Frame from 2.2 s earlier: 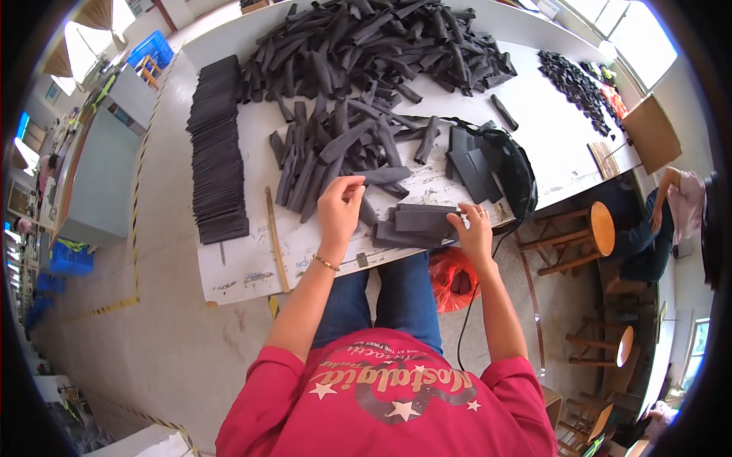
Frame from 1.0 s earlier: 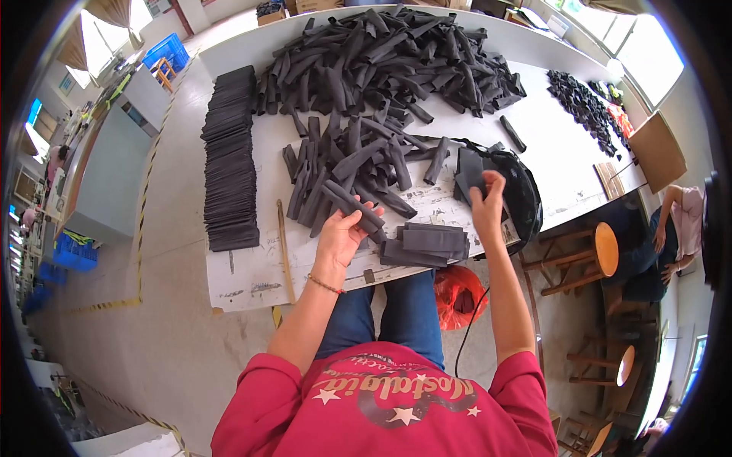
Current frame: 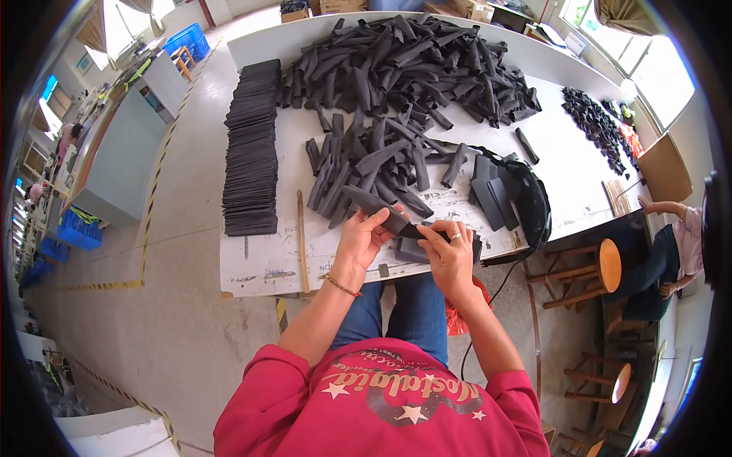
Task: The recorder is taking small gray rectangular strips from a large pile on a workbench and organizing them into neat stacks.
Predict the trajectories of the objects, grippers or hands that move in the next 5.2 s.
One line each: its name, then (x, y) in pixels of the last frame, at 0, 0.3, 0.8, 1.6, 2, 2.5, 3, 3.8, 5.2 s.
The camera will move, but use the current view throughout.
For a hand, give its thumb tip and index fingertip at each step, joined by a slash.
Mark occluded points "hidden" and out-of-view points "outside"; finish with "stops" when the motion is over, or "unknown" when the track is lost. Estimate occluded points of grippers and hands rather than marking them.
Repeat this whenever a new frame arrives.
gray fabric sleeve: (375, 208) (378, 208) (350, 210) (355, 214) (355, 211) (361, 211) (358, 214) (358, 215) (450, 238)
dark rectangular insert: (432, 234) (430, 233) (398, 240) (396, 235) hidden hidden hidden hidden hidden
left hand: (385, 208)/(386, 204) (398, 216)/(393, 206) (387, 211)/(397, 208) (388, 213)/(397, 213) (370, 198)/(380, 186) (363, 195)/(379, 186) (371, 202)/(387, 194) (360, 198)/(379, 187) (371, 207)/(371, 203)
right hand: (423, 244)/(422, 228) (417, 245)/(421, 220) (400, 255)/(409, 235) (400, 253)/(405, 241) (407, 248)/(411, 233) (408, 243)/(412, 238) (404, 243)/(409, 239) (398, 231)/(404, 233) (480, 240)/(480, 243)

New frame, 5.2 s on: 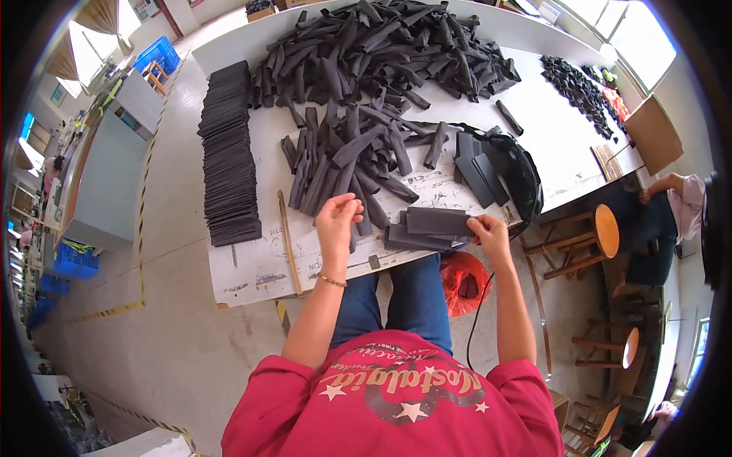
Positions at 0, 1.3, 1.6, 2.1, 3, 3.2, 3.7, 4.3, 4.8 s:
gray fabric sleeve: (343, 183) (340, 169) (345, 187) (339, 194) (356, 201) (357, 202) (359, 203) (333, 206) (333, 205)
dark rectangular insert: hidden (470, 161) (468, 175) (411, 224) (430, 219) (431, 219) (432, 220) (384, 228) (378, 222)
left hand: (352, 200)/(352, 196) (337, 174)/(335, 170) (346, 189)/(345, 184) (346, 185)/(352, 185) (361, 190)/(369, 193) (361, 190)/(370, 194) (363, 192)/(373, 197) (369, 200)/(378, 198) (358, 200)/(371, 202)
right hand: (469, 220)/(470, 223) (479, 176)/(480, 158) (455, 183)/(467, 178) (410, 240)/(410, 209) (422, 225)/(410, 210) (423, 225)/(410, 210) (421, 228)/(407, 211) (383, 239)/(390, 215) (390, 242)/(393, 230)

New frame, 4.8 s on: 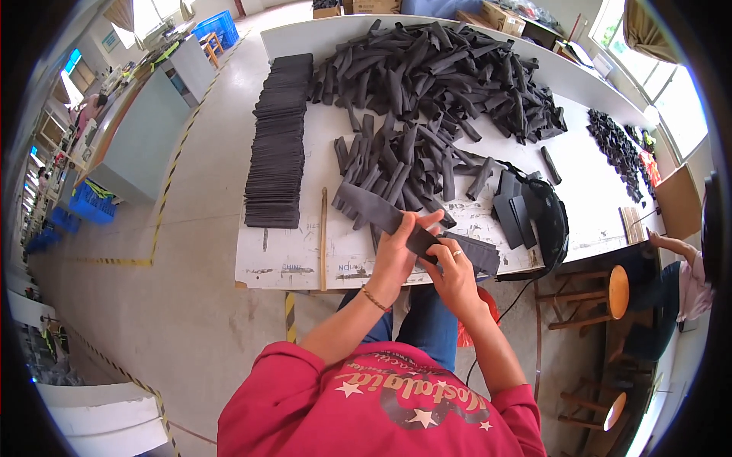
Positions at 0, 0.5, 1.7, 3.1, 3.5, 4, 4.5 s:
gray fabric sleeve: (381, 214) (391, 225) (390, 223) (467, 257) stops
gray fabric sleeve: hidden hidden hidden (439, 172) (422, 170) (407, 199) (408, 201)
dark rectangular insert: hidden hidden hidden (518, 212) (509, 215) (510, 225) (532, 206)
left hand: (406, 215)/(417, 219) (396, 210)/(412, 204) (386, 205)/(406, 200) (449, 191)/(431, 188) (425, 187)/(419, 185) (398, 189)/(405, 199) (407, 199)/(415, 195)
right hand: (426, 261)/(432, 250) (427, 256)/(436, 252) (429, 243)/(433, 250) (513, 219)/(525, 219) (507, 224)/(511, 224) (505, 225)/(508, 224) (533, 210)/(541, 198)

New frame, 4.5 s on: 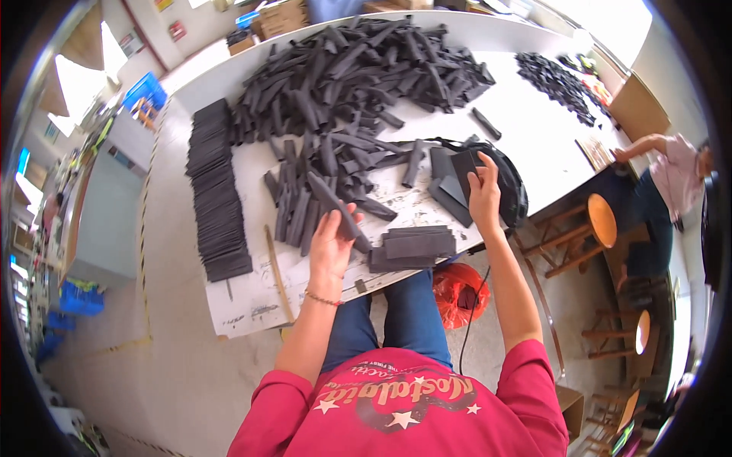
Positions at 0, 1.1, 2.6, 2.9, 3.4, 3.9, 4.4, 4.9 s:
gray fabric sleeve: (339, 213) (344, 224) (315, 232) (319, 237) (328, 235) (323, 243) (319, 243) (304, 249)
dark rectangular insert: (469, 173) (413, 240) (371, 251) (371, 252) (366, 247) hidden hidden hidden
left hand: (336, 211)/(344, 204) (346, 219)/(356, 215) (350, 227)/(363, 222) (352, 229)/(364, 223) (345, 228)/(360, 217) (348, 236)/(363, 227) (339, 235)/(358, 224) (322, 235)/(340, 221)
right hand: (472, 176)/(476, 162) (394, 245)/(396, 237) (381, 267)/(384, 254) (382, 265)/(384, 253) (382, 259)/(383, 254) (369, 262)/(371, 257) (365, 264)/(366, 254) (386, 239)/(385, 240)

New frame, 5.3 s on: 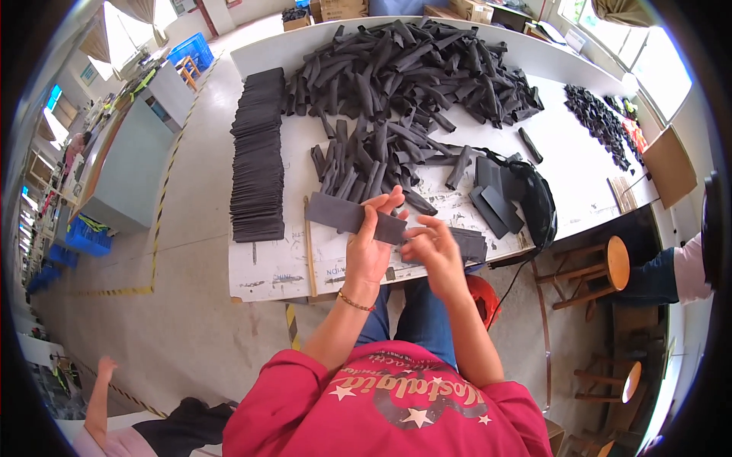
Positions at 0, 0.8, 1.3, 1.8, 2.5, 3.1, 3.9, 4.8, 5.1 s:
gray fabric sleeve: (356, 218) (370, 222) (384, 229) (424, 226) (456, 245) (456, 245) hidden hidden hidden
gray fabric sleeve: hidden hidden hidden hidden (374, 192) (369, 187) (367, 202) (378, 210) (382, 207)
dark rectangular insert: hidden hidden hidden hidden (497, 201) (510, 186) (422, 238) (442, 224) (448, 221)
left hand: (367, 208)/(384, 198) (344, 202)/(357, 192) (338, 202)/(350, 199) (385, 202)/(395, 204) (386, 222)/(375, 222) (362, 189)/(364, 184) (367, 203)/(375, 194) (383, 208)/(389, 197) (386, 207)/(391, 193)
right hand: (417, 233)/(418, 221) (409, 231)/(412, 228) (421, 235)/(423, 234) (456, 222)/(454, 222) (500, 214)/(509, 205) (517, 196)/(516, 179) (422, 250)/(425, 225) (432, 234)/(430, 221) (439, 229)/(436, 218)

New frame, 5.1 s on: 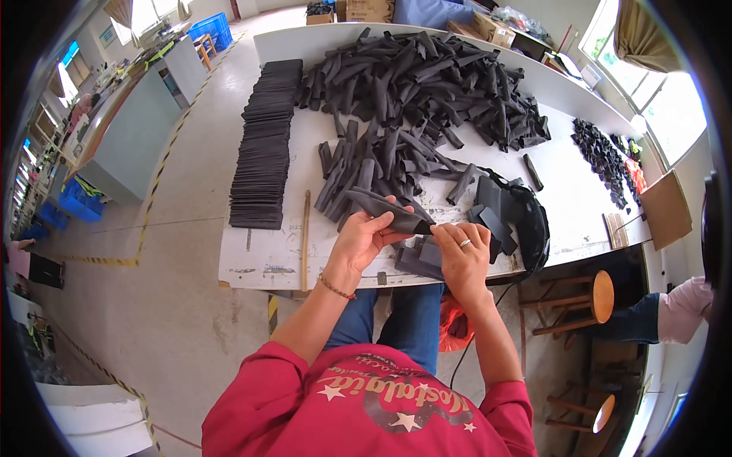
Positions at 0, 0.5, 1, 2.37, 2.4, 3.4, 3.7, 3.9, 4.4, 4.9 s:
gray fabric sleeve: (384, 211) (380, 202) (357, 213) (369, 223) (368, 223) (378, 228) (387, 224) (389, 226) (385, 228) (393, 223)
dark rectangular insert: (448, 233) (429, 238) (402, 245) hidden hidden hidden hidden hidden hidden hidden
left hand: (389, 212)/(395, 199) (401, 217)/(397, 196) (393, 219)/(406, 217) (380, 215)/(398, 211) (381, 215)/(398, 212) (357, 195)/(380, 190) (319, 194)/(342, 187) (354, 209)/(356, 205) (357, 205)/(363, 199) (369, 215)/(374, 217)
right hand: (438, 240)/(437, 229) (413, 247)/(423, 223) (397, 256)/(404, 242) (404, 258)/(410, 254) (404, 258)/(410, 253) (408, 241)/(406, 246) (419, 238)/(416, 245) (419, 239)/(416, 245) (412, 244)/(415, 235) (421, 249)/(420, 241)

